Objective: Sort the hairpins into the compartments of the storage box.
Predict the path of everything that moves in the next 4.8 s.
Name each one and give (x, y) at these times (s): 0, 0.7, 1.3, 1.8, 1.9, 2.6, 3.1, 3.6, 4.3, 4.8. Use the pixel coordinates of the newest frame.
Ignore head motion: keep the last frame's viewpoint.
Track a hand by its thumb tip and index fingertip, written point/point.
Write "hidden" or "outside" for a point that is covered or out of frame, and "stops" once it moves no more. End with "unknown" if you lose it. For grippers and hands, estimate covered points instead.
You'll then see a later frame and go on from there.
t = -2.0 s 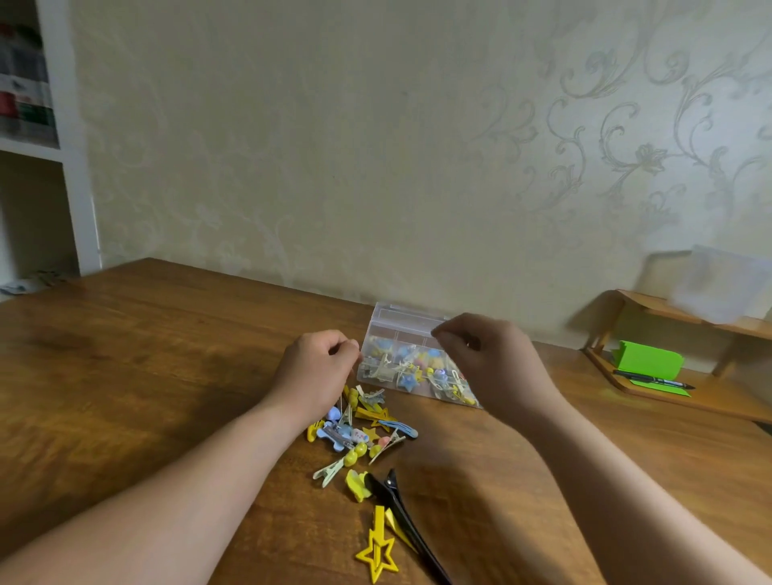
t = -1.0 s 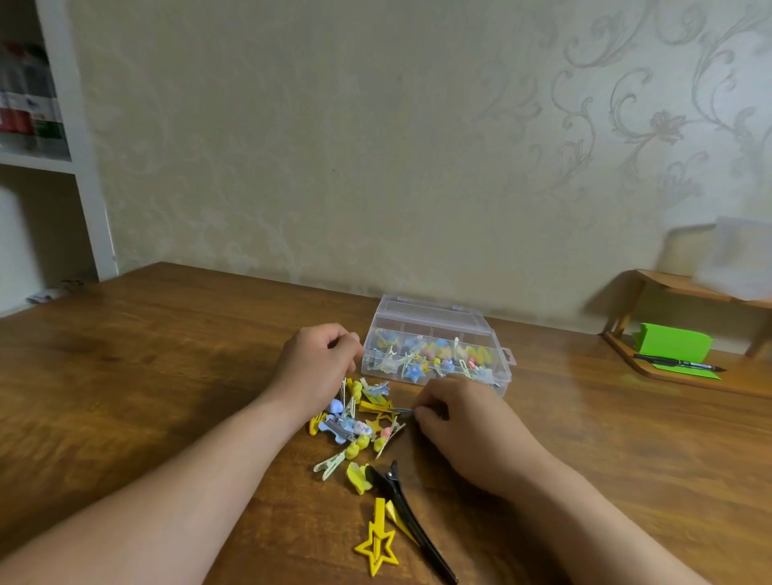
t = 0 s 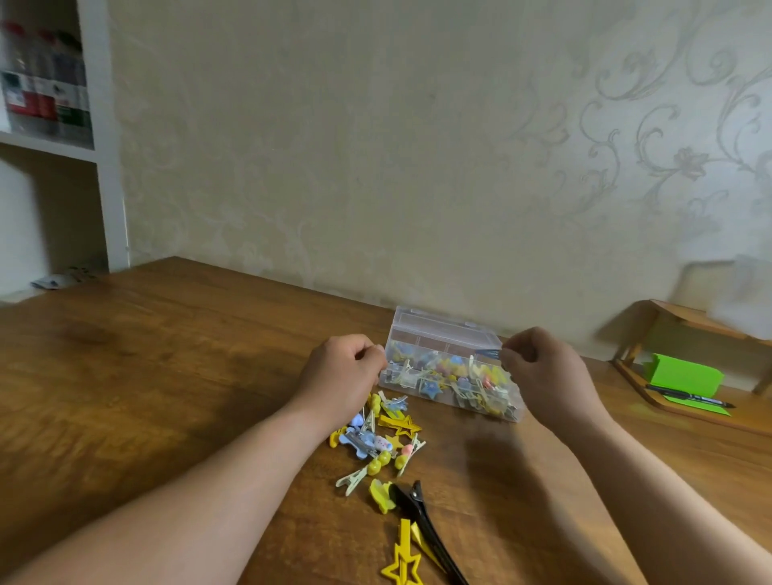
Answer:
light blue snap hair clip: (489, 353) (399, 356) hidden hidden hidden hidden hidden hidden hidden hidden
yellow hollow star hair clip: (399, 425) (399, 425) (399, 425) (399, 425) (390, 422) (407, 419) (431, 421) (496, 345) (495, 368) hidden
left hand: (378, 347)/(387, 371) (373, 342)/(370, 373) (374, 341)/(376, 369) (373, 342)/(383, 368) stops
right hand: (507, 349)/(504, 350) (406, 340)/(401, 340) (447, 324)/(435, 324) (411, 407)/(411, 411) (398, 410)/(409, 414) (405, 422)/(411, 417) (430, 416)/(427, 393) (499, 332)/(500, 326) (497, 353)/(492, 358) (504, 328)/(491, 329)

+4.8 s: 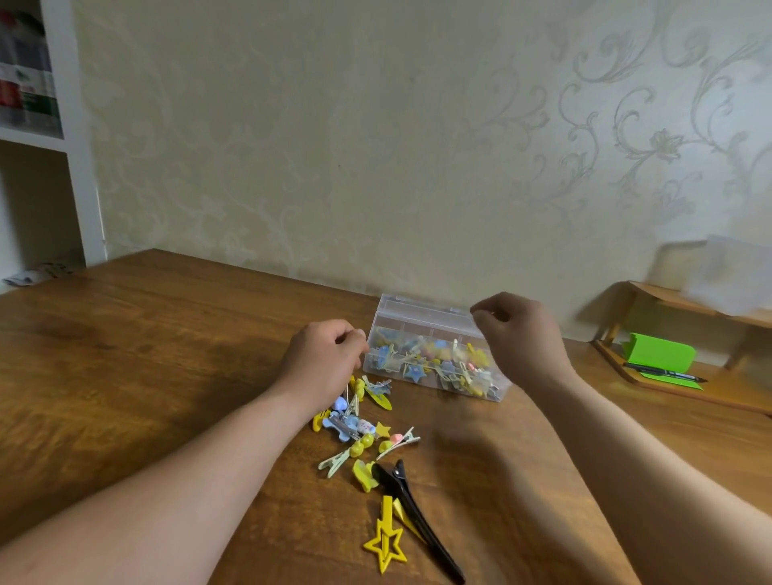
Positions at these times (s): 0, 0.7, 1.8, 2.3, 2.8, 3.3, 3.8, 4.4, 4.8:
white hair clip with pink and yellow beads: (397, 441) (397, 442) (427, 325) (383, 341) (380, 344) hidden hidden hidden hidden
white hair clip with blue ornament: (378, 387) (378, 387) (378, 387) (378, 387) (378, 387) (378, 387) (378, 387) (384, 396) (393, 401)
right hand: (485, 311)/(472, 312) (406, 436)/(399, 423) (438, 314)/(444, 314) (387, 333)/(397, 334) (388, 328)/(397, 330) (428, 333)/(438, 341) (396, 388)/(384, 380) (401, 391)/(388, 377) (396, 398)/(398, 394)

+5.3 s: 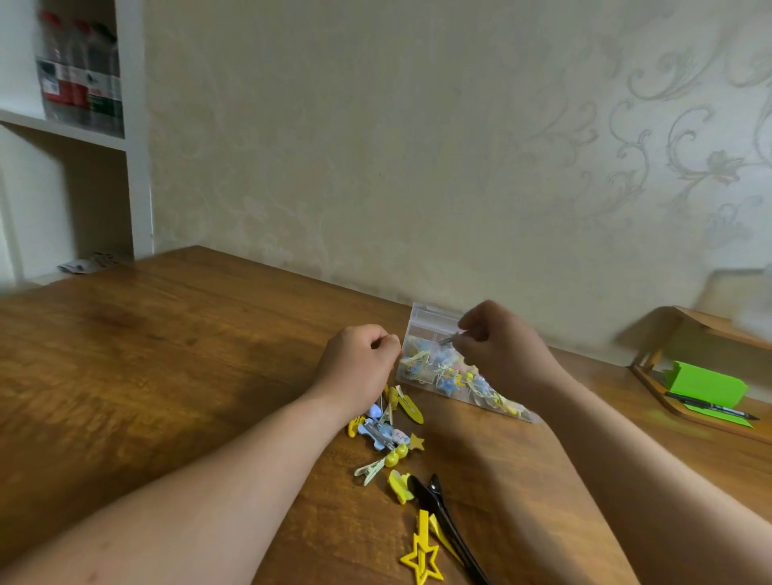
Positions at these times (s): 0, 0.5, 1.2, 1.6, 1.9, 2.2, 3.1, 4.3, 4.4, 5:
white hair clip with blue ornament: (450, 340) (422, 355) hidden hidden hidden hidden hidden hidden hidden hidden
yellow oval hair clip: (410, 408) (410, 408) (410, 408) (410, 408) (403, 402) (415, 408) (443, 401) hidden hidden hidden
left hand: (393, 334)/(401, 360) (359, 324)/(377, 337) (358, 322)/(375, 335) (362, 325)/(380, 341) (365, 327)/(381, 344) (366, 328)/(381, 345) (371, 327)/(387, 347) (377, 326)/(391, 350) (376, 327)/(391, 349) (383, 331)/(395, 356)
right hand: (460, 338)/(461, 329) (438, 353)/(436, 351) (446, 341)/(437, 343) (446, 382)/(437, 384) (400, 407)/(414, 401) (433, 404)/(433, 418) (459, 407)/(457, 401) (472, 326)/(462, 350) (485, 323)/(472, 345) (419, 446)/(411, 425)

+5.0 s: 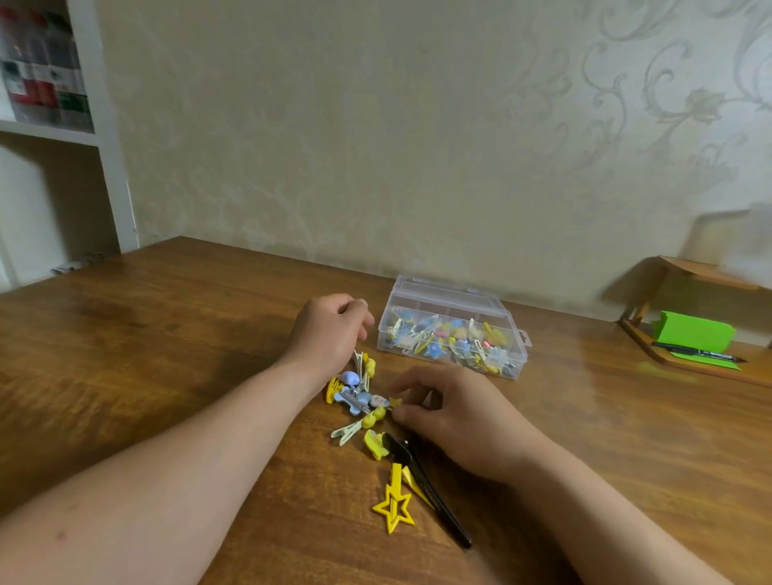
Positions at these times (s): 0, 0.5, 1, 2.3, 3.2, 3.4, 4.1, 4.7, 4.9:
small solid yellow star hair clip: (396, 403) (422, 394) (492, 329) hidden hidden hidden hidden hidden hidden
yellow cartoon character hair clip: (375, 444) (375, 444) (375, 444) (375, 444) (391, 397) (407, 392) (488, 340) (487, 342) hidden
long black sectioning hair clip: (428, 489) (428, 489) (428, 489) (428, 489) (391, 459) (396, 450) stops
right hand: (395, 407)/(387, 388) (425, 380)/(423, 390) (494, 308)/(491, 316) (411, 371)/(408, 386) (400, 380)/(397, 395) (416, 379)/(414, 393) (484, 331)/(485, 338) (491, 333)/(497, 340) (481, 311)/(475, 321)

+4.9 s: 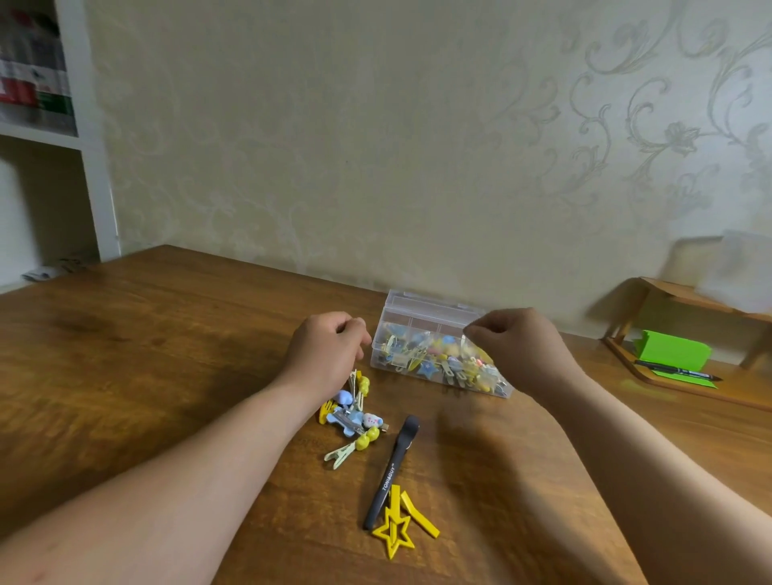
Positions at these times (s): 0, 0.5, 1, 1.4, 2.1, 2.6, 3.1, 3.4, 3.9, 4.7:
long black sectioning hair clip: (392, 470) (388, 474) (386, 473) (413, 416) (430, 321) (421, 328) (422, 340) stops
yellow bar hair clip: (420, 516) (420, 516) (420, 516) (420, 516) (420, 516) (420, 516) (420, 516) (420, 516) (420, 516) (438, 447)
right hand: (474, 330)/(469, 340) (407, 414)/(410, 421) (407, 422)/(409, 427) (443, 394)/(443, 390) (443, 326)/(447, 319) (437, 328)/(442, 331) (455, 310)/(454, 316) (462, 303)/(456, 310) (411, 404)/(411, 430) (432, 430)/(435, 424)

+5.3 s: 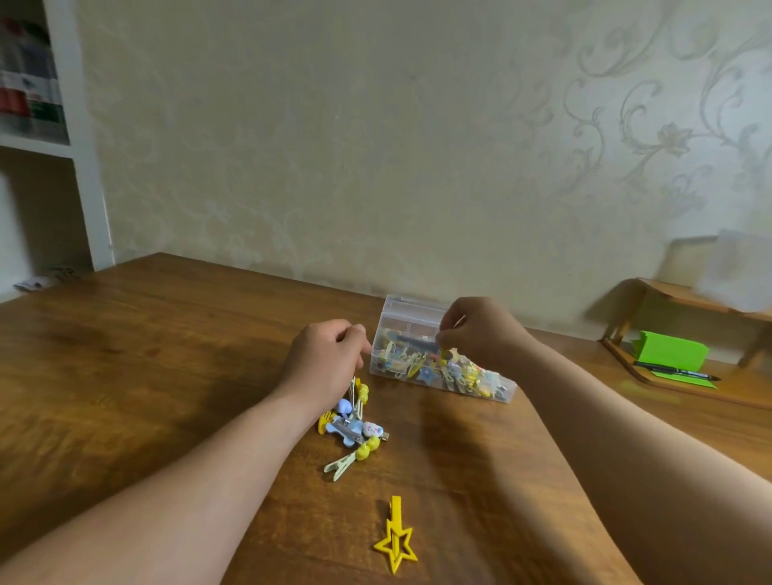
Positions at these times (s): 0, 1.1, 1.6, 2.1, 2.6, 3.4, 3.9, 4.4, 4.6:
yellow hollow star hair clip: (396, 542) (396, 542) (388, 524) (392, 432) (442, 368) (417, 357) stops
left hand: (357, 325)/(370, 353) (356, 325)/(368, 354) (357, 326)/(369, 354) (358, 326)/(369, 353) (359, 327)/(371, 354) (358, 325)/(370, 353) (356, 323)/(370, 351) (350, 319)/(364, 347) (339, 306)/(354, 334)
right hand: (444, 339)/(445, 336) (397, 452)/(391, 449) (387, 496)/(393, 479) (409, 411)/(416, 413) (452, 356)/(456, 355) (422, 341)/(424, 343) (423, 339)/(426, 343) (391, 357)/(389, 366) (392, 383)/(382, 385)

